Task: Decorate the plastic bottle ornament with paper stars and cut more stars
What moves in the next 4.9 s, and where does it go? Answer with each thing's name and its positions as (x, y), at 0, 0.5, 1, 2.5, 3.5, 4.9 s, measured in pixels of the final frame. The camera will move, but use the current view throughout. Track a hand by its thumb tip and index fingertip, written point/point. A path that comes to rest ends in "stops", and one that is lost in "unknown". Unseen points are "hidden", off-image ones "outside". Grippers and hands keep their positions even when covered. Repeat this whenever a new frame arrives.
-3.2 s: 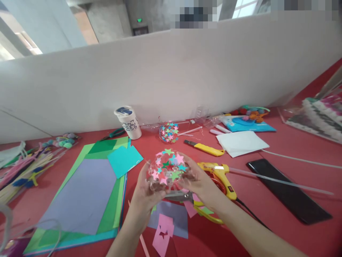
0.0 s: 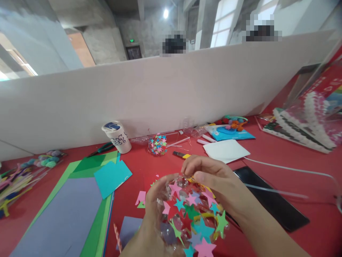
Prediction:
clear plastic bottle ornament with paper stars: (191, 216) (192, 217) (166, 202) (163, 166) (164, 165) (159, 168)
left hand: (184, 231)/(162, 184) (185, 234)/(166, 181) (151, 196)/(160, 180) (162, 178)/(163, 180) (159, 180)/(155, 174) (157, 186)/(149, 179)
right hand: (191, 175)/(190, 178) (194, 165)/(191, 177) (190, 180)/(192, 180) (179, 175)/(176, 168) (184, 178)/(183, 171) (187, 183)/(183, 176)

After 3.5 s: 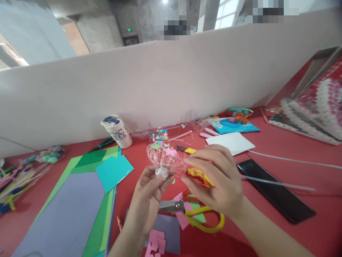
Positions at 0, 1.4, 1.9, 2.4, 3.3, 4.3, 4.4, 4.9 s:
clear plastic bottle ornament with paper stars: (166, 159) (161, 162) (157, 168) (151, 168) (164, 163) stops
left hand: (161, 174)/(157, 169) (159, 180)/(151, 174) (156, 183)/(150, 175) (149, 176)/(145, 172) (162, 179)/(159, 171) (159, 173)/(158, 170) (160, 174)/(158, 170) (162, 176)/(161, 171)
right hand: (187, 172)/(187, 165) (191, 178)/(187, 170) (191, 183)/(189, 179) (175, 195)/(177, 199) (178, 171)/(182, 180) (180, 178)/(179, 171) (178, 178)/(179, 167) (178, 173)/(179, 163)

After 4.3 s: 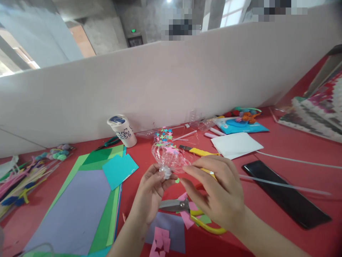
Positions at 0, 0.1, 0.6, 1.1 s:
right hand: (187, 177)/(186, 170) (184, 177)/(185, 166) (184, 173)/(185, 163) (187, 170)/(184, 166)

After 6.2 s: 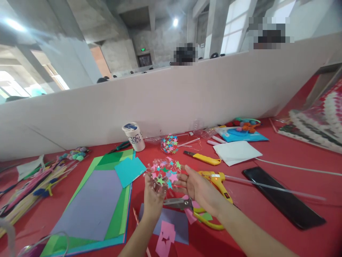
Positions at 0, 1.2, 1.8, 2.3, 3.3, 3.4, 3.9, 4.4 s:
clear plastic bottle ornament with paper stars: (166, 175) (165, 179) (166, 176) (160, 175) (153, 179) (153, 179) (170, 185) (170, 185)
left hand: (165, 180)/(159, 171) (155, 198)/(156, 196) (156, 186)/(155, 185) (161, 180)/(157, 173) (151, 184)/(148, 178) (151, 184)/(148, 178) (166, 193)/(162, 183) (164, 192)/(158, 181)
right hand: (183, 166)/(179, 171) (180, 175)/(178, 174) (175, 183)/(176, 177) (169, 181)/(169, 174) (163, 187)/(162, 179) (165, 185)/(164, 177) (184, 175)/(184, 172) (189, 177)/(190, 181)

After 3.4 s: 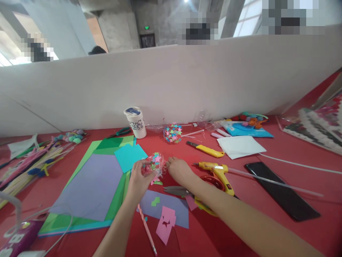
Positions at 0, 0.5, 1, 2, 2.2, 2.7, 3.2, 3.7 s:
clear plastic bottle ornament with paper stars: (155, 166) (173, 172) stops
yellow hot glue gun: (220, 172) (220, 172) (220, 172) (220, 172) (220, 172) (219, 172) (218, 171) (222, 162)
small green paper star: hidden (188, 163) (191, 166) (180, 173) (181, 174) (185, 174) (189, 183) (194, 191)
left hand: (153, 171)/(151, 165) (169, 181)/(165, 170) (167, 179)/(161, 168) (178, 175)/(173, 177) (180, 181)/(177, 175) (183, 172)/(180, 176) (188, 184)/(187, 190) (194, 188)/(190, 191)
right hand: (166, 172)/(165, 165) (187, 164)/(187, 161) (195, 166)/(195, 170) (187, 173)/(186, 178) (190, 167)/(189, 173) (198, 164)/(198, 168) (219, 176)/(220, 174) (222, 164)/(220, 168)

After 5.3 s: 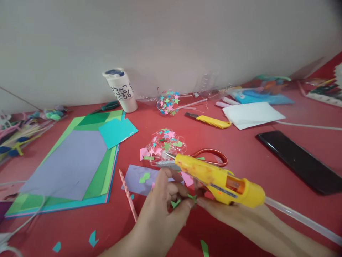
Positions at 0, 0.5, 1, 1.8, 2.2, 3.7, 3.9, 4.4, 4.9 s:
yellow hot glue gun: hidden (238, 174) (235, 192) (234, 192) (233, 192) hidden (228, 166) (207, 173) (196, 188)
small green paper star: (192, 198) (184, 185) (166, 170) (165, 169) (166, 170) hidden (153, 162) (164, 167) (171, 192)
left hand: (188, 203)/(182, 186) (183, 190)/(178, 196) (160, 175)/(162, 185) (159, 176)/(160, 185) (160, 175)/(161, 184) (158, 178)/(162, 189) (149, 167)/(150, 175) (161, 171)/(159, 176) (166, 196)/(165, 201)

